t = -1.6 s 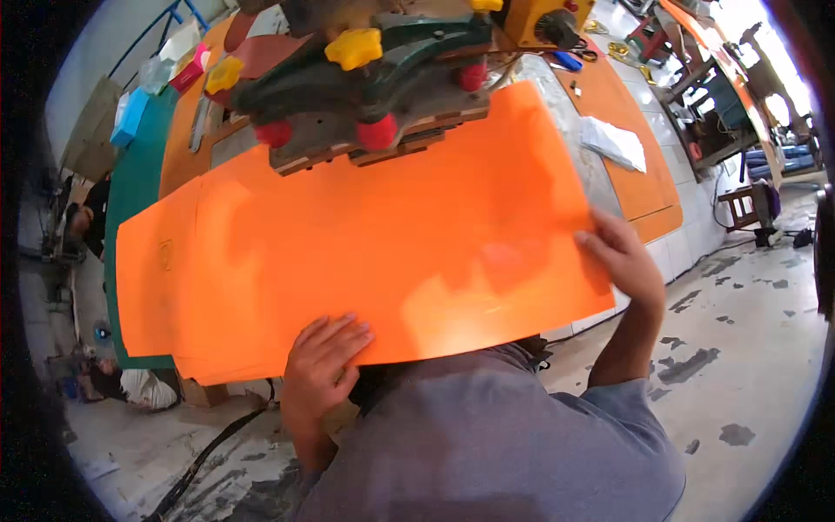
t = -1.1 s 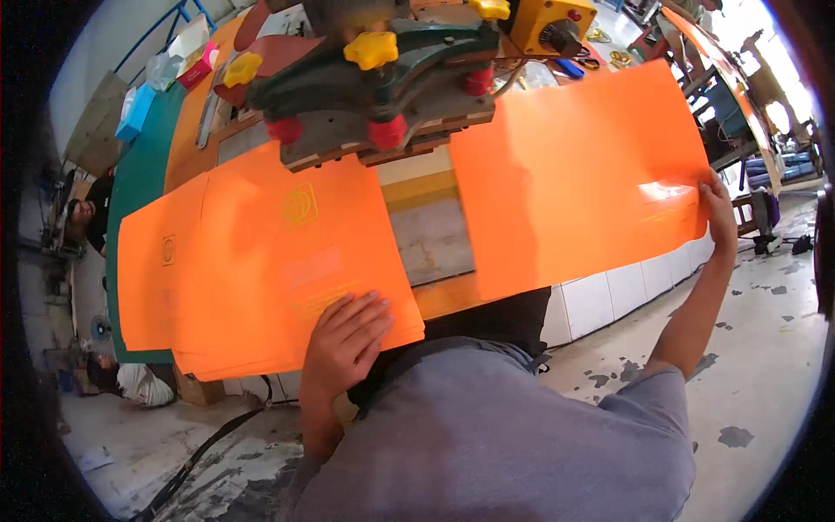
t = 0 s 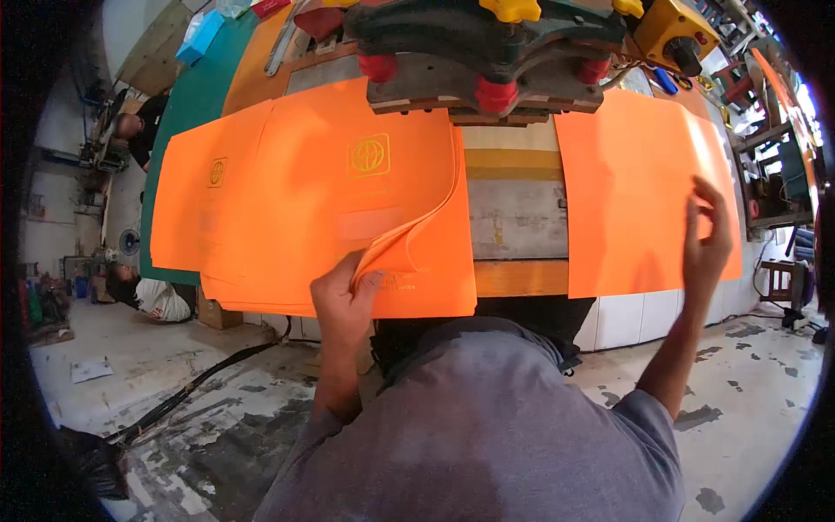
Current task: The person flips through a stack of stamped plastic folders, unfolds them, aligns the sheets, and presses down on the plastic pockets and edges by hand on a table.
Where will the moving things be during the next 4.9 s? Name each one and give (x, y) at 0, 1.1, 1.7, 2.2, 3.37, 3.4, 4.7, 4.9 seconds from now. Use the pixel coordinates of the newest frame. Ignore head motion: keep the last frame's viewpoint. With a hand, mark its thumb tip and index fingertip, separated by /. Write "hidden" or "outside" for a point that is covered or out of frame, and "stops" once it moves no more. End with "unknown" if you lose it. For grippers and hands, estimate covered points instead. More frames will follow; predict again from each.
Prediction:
left hand: (381, 268)/(371, 241) (404, 264)/(392, 263) (330, 222)/(327, 217) (283, 210)/(276, 202) (320, 257)/(334, 206) (315, 253)/(331, 200) (316, 236)/(314, 210) (306, 220)/(308, 184)
right hand: (693, 199)/(696, 182) (472, 256)/(472, 227) (465, 260)/(463, 231) (464, 292)/(452, 243) (452, 296)/(437, 239) (453, 301)/(437, 243) (462, 305)/(454, 239) (462, 313)/(447, 256)

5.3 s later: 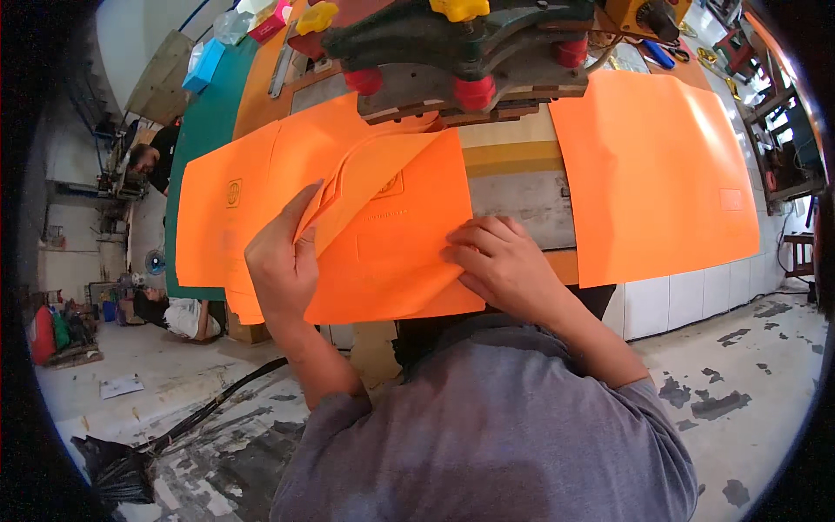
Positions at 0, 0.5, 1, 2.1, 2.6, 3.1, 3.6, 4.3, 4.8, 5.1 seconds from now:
stack of stamped orange folders: (350, 215) (346, 212) (345, 212) (343, 224) (342, 220) (345, 220) (343, 226) stops
orange folder with gold emblem: (219, 210) (219, 210) (219, 210) (219, 210) (219, 210) (219, 210) (219, 210) (218, 213) (217, 208) (251, 208)
left hand: (309, 227)/(310, 190) (410, 281)/(400, 236) (372, 254)/(369, 227) (261, 311)/(267, 312) (266, 301)/(263, 292) (256, 299)/(261, 285) (233, 301)/(236, 282) (191, 274)/(197, 267) (233, 243)/(234, 236) (276, 249)/(273, 235)
right hand: (468, 278)/(451, 254) (436, 244)/(438, 227) (479, 309)/(458, 256) (497, 289)/(499, 252) (493, 301)/(492, 274) (435, 231)/(429, 218) (443, 238)/(430, 209) stops

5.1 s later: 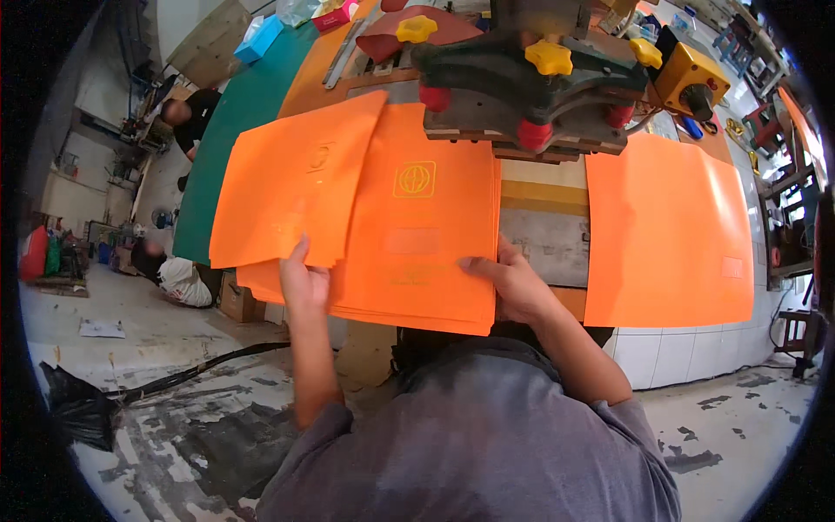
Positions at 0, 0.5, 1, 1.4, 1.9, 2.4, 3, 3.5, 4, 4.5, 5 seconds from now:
stack of stamped orange folders: (376, 224) (373, 228) (379, 219) (378, 218) (354, 214) (355, 213) (341, 216) (335, 217) (350, 216) (352, 214) (336, 226)
orange folder with gold emblem: (290, 187) (364, 222) (379, 215) hidden hidden hidden hidden hidden hidden hidden hidden
left hand: (303, 232)/(302, 219) (403, 291)/(401, 270) (280, 265)/(292, 259) (252, 240)/(240, 255) (245, 254)/(241, 262) (235, 263)/(240, 254) (233, 250)/(240, 238) (242, 255)/(243, 238) (242, 248)/(252, 238) stops
right hand: (467, 258)/(463, 228) (482, 231)/(464, 229) (471, 254)/(472, 227) (473, 239)/(487, 199) (451, 228)/(464, 177) (462, 210)/(465, 171) (445, 203)/(442, 163) (429, 216)/(419, 169) (443, 190)/(454, 156) (443, 187)/(452, 164) (415, 213)/(413, 179)

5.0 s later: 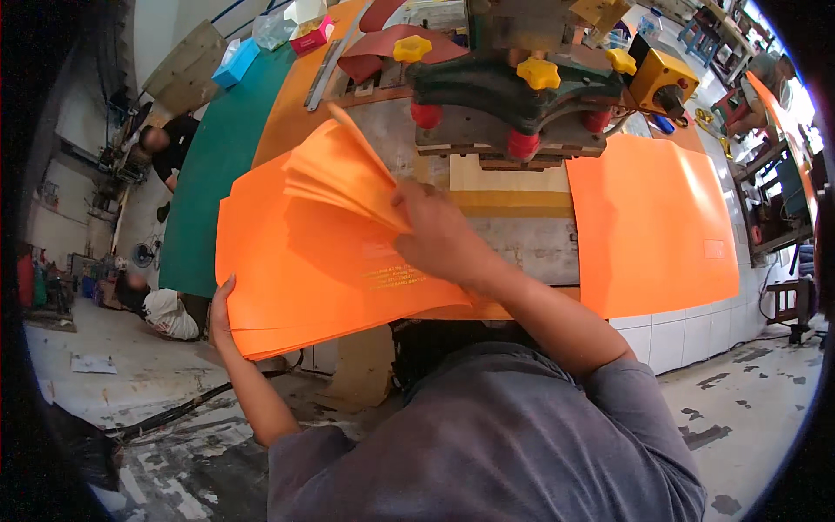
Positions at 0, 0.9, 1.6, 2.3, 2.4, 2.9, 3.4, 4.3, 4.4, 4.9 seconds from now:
stack of stamped orange folders: (326, 248) (322, 274) (468, 223) (509, 252) (507, 256) (526, 260) (529, 291) (544, 160) (541, 154) (555, 205)
left hand: (231, 276)/(241, 266) (240, 319)/(237, 294) (302, 330)/(281, 303) (357, 283)/(356, 252) (353, 264)/(352, 239) (381, 290)/(367, 258) (338, 344)/(322, 302) (297, 196)/(262, 160) (293, 188)/(260, 154) (279, 196)/(250, 163)
right hand: (406, 228)/(402, 195) (414, 262)/(370, 211) (628, 331)/(634, 315) (659, 266)/(654, 235) (654, 249)/(645, 227) (655, 308)/(659, 274) (673, 367)/(683, 341) (725, 233)/(731, 210) (728, 228)/(732, 205) (722, 235)/(726, 212)

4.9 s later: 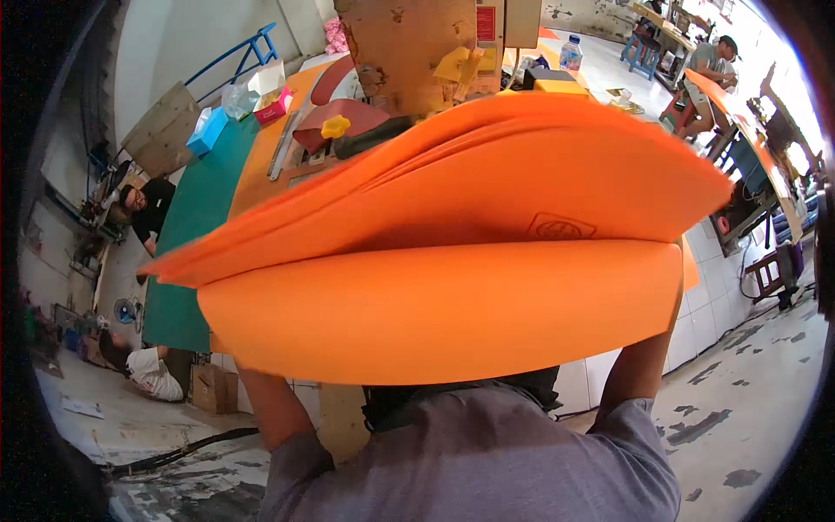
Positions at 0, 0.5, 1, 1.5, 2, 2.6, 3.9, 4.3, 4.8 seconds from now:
stack of stamped orange folders: (450, 235) (439, 190) (434, 174) (444, 187) (442, 178) (450, 181) (451, 170) (454, 167) (440, 167)
left hand: (244, 250)/(221, 224) (267, 235)/(239, 199) (247, 259)/(218, 230) (241, 240)/(212, 213) (251, 250)/(211, 220) (250, 255)/(218, 228) (274, 238)/(246, 222) (268, 243)/(247, 227) (266, 256)/(238, 235)
right hand: (640, 228)/(645, 206) (645, 215)/(650, 197) (636, 220)/(647, 191) (663, 203)/(666, 174) (646, 195)/(659, 170) (642, 208)/(657, 179) (632, 210)/(646, 188) (646, 213)/(662, 190) (633, 219)/(649, 192)

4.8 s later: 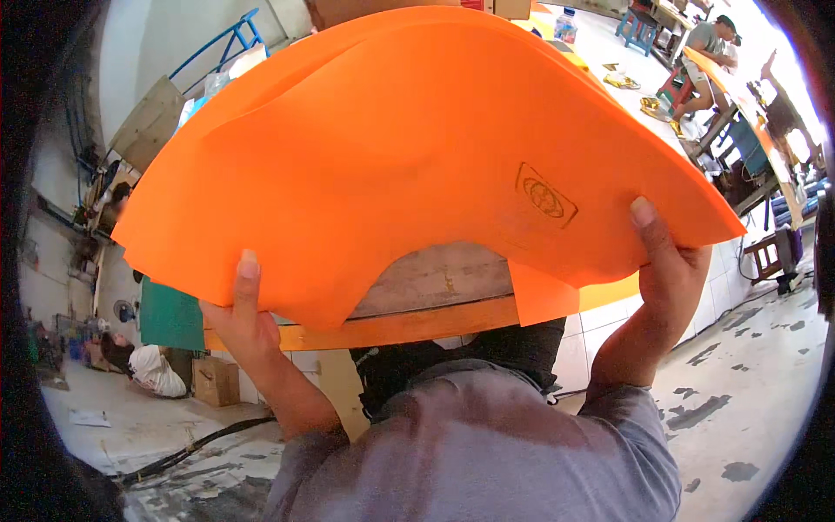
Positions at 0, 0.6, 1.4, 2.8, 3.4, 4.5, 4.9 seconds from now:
stack of stamped orange folders: (420, 150) (422, 155) (260, 246) (190, 253) (217, 253) (215, 267) (212, 266)
left hand: (247, 254)/(218, 234) (242, 232)/(213, 214) (86, 268)/(79, 268) (107, 201)/(98, 201) (159, 222)/(155, 214) (165, 251)/(155, 242) (181, 248)/(161, 238)
right hand: (636, 203)/(653, 173) (647, 191)/(660, 167) (446, 209)/(433, 188) (368, 313)/(363, 277) stops

